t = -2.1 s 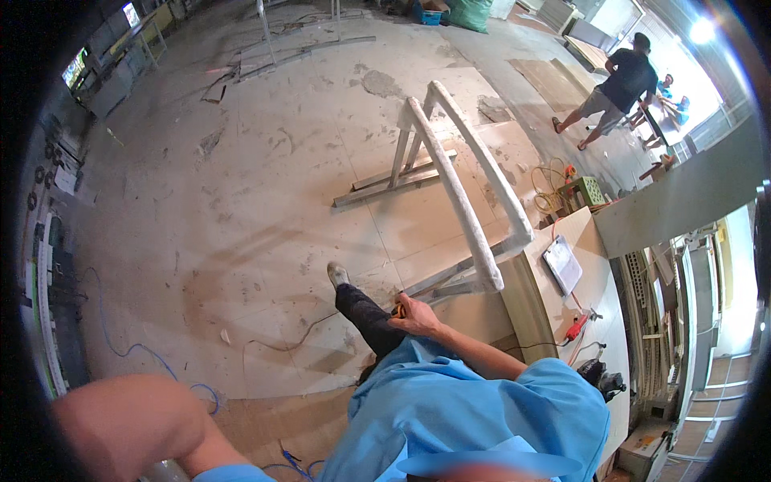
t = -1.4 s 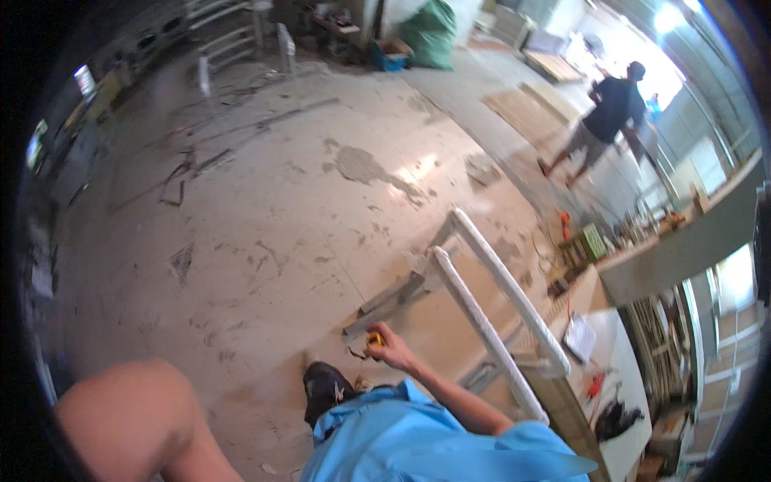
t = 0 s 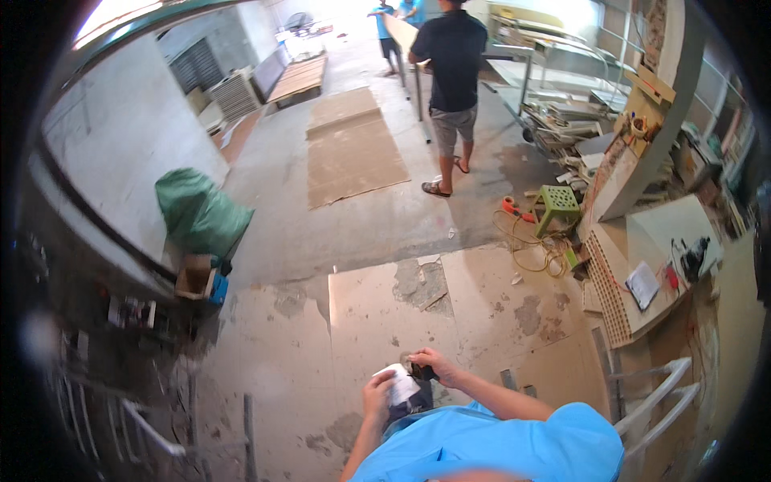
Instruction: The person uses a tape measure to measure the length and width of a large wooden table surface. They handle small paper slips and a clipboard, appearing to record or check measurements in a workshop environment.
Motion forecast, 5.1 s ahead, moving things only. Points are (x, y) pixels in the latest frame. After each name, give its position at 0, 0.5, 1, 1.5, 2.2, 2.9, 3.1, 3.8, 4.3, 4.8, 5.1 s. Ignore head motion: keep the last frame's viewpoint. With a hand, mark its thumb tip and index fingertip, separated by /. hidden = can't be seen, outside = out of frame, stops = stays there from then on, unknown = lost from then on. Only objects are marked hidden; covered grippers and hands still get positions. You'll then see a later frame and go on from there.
yellow and black tape measure: (423, 370) (452, 264) (454, 178) (464, 154) (471, 120) (474, 122) (474, 122) (477, 124) (474, 119) (473, 112) (468, 111)
small white paper slip: (399, 383) (415, 229) (438, 171) (453, 133) (454, 131) (457, 125) (458, 124) (460, 126) (465, 126) (474, 117) (471, 118)
left hand: (391, 380)/(392, 369) (416, 222)/(421, 222) (439, 166)/(442, 166) (454, 129)/(458, 127) (467, 123)/(470, 132) (469, 116)/(475, 129) (471, 116)/(477, 129) (472, 118)/(478, 129) (472, 115)/(475, 124) (476, 108)/(474, 115) (471, 108)/(468, 114)
right hand: (410, 357)/(411, 359) (451, 248)/(450, 253) (450, 169)/(450, 171) (466, 144)/(464, 149) (479, 100)/(477, 108) (537, 17)/(525, 13) (539, 18)/(529, 15) (539, 17)/(532, 15) (510, 66)/(508, 69) (475, 113)/(476, 118) (473, 116)/(474, 120)

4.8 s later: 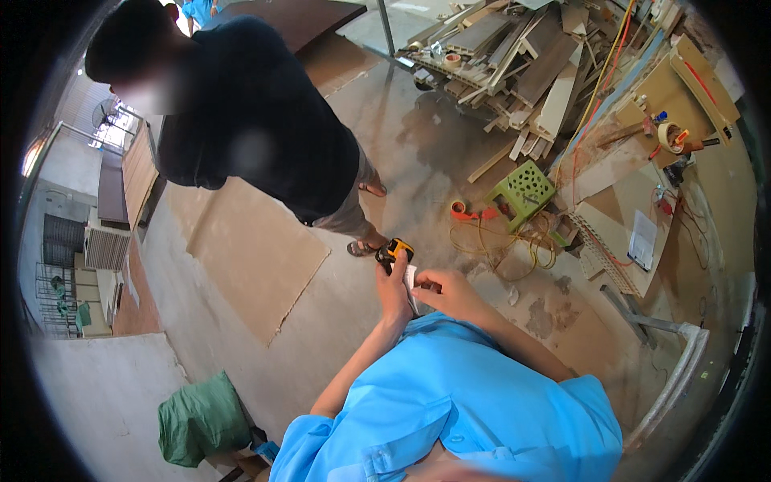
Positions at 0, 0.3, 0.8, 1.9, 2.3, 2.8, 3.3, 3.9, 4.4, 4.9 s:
yellow and black tape measure: (394, 253) (383, 251) (370, 258) (439, 298) (446, 312) stops
small white paper slip: (411, 284) (404, 281) (433, 246) (465, 251) (476, 254) (481, 254) (474, 257) (470, 259) stops
left hand: (398, 250)/(397, 251) (387, 248)/(383, 248) (366, 262)/(366, 248) (446, 284)/(450, 274) (447, 295)/(463, 284) (461, 286)/(464, 280) (457, 288)/(460, 284) (457, 290)/(459, 288) stops
right hand: (415, 294)/(417, 288) (411, 295)/(414, 290) (450, 254)/(448, 257) (484, 254)/(479, 255) (496, 257)/(490, 260) (500, 259)/(495, 259) (494, 260)/(489, 261) (491, 261)/(487, 262) (490, 265)/(486, 267) (487, 266)/(484, 267)

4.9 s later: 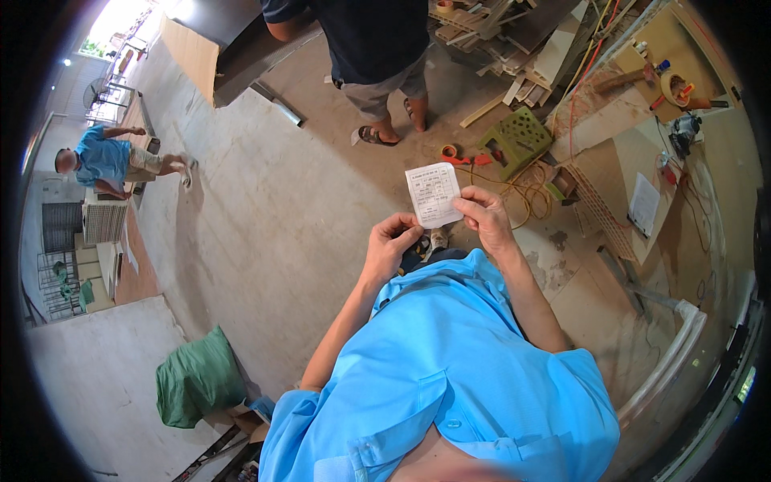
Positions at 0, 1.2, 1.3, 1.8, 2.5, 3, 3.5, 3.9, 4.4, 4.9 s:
yellow and black tape measure: (414, 253) (394, 245) (394, 240) (397, 225) (359, 212) (248, 200) (202, 150) (197, 121) (223, 119) (310, 181)
small white paper slip: (434, 195) (438, 206) (434, 202) (426, 179) (364, 172) (243, 169) (203, 122) (203, 97) (239, 97) (350, 183)
left hand: (419, 229)/(421, 226) (407, 219)/(419, 218) (408, 214)/(419, 215) (414, 198)/(421, 198) (360, 186)/(369, 188) (242, 179)/(250, 179) (200, 131)/(207, 131) (198, 106)/(205, 108) (230, 106)/(236, 109) (331, 180)/(334, 186)
right hand: (456, 201)/(453, 202) (455, 220)/(450, 218) (451, 218)/(446, 216) (445, 191)/(440, 191) (400, 149)/(396, 159) (251, 139)/(254, 134) (217, 102)/(219, 96) (225, 85)/(228, 83) (294, 148)/(302, 149) (348, 271)/(349, 274)

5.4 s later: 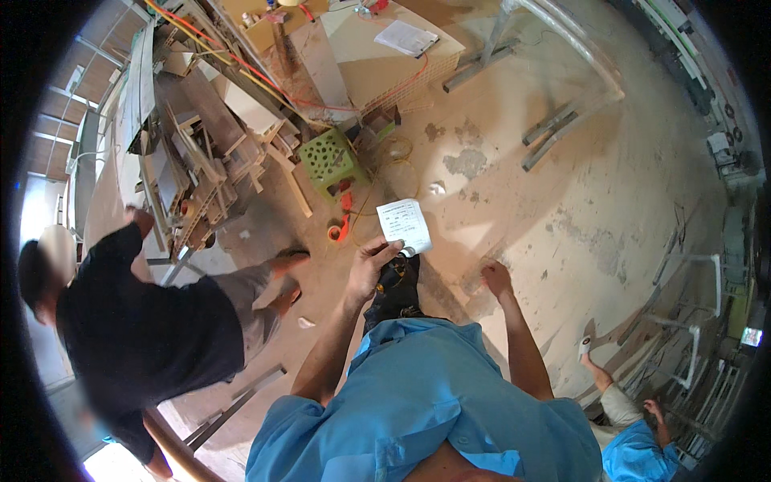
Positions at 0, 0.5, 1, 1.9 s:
yellow and black tape measure: (392, 270) (402, 133) (455, 109) (503, 60)
small white paper slip: (404, 227) (413, 107) (444, 108) (490, 60)
clipboard with white sheets: (406, 39) (406, 39) (405, 50) (390, 68)
left hand: (398, 244)/(404, 241) (406, 115)/(411, 120) (448, 107)/(452, 111) (494, 60)/(496, 60)
right hand: (482, 268)/(481, 268) (474, 113)/(470, 116) (428, 44)/(439, 40) (433, 53)/(429, 48)

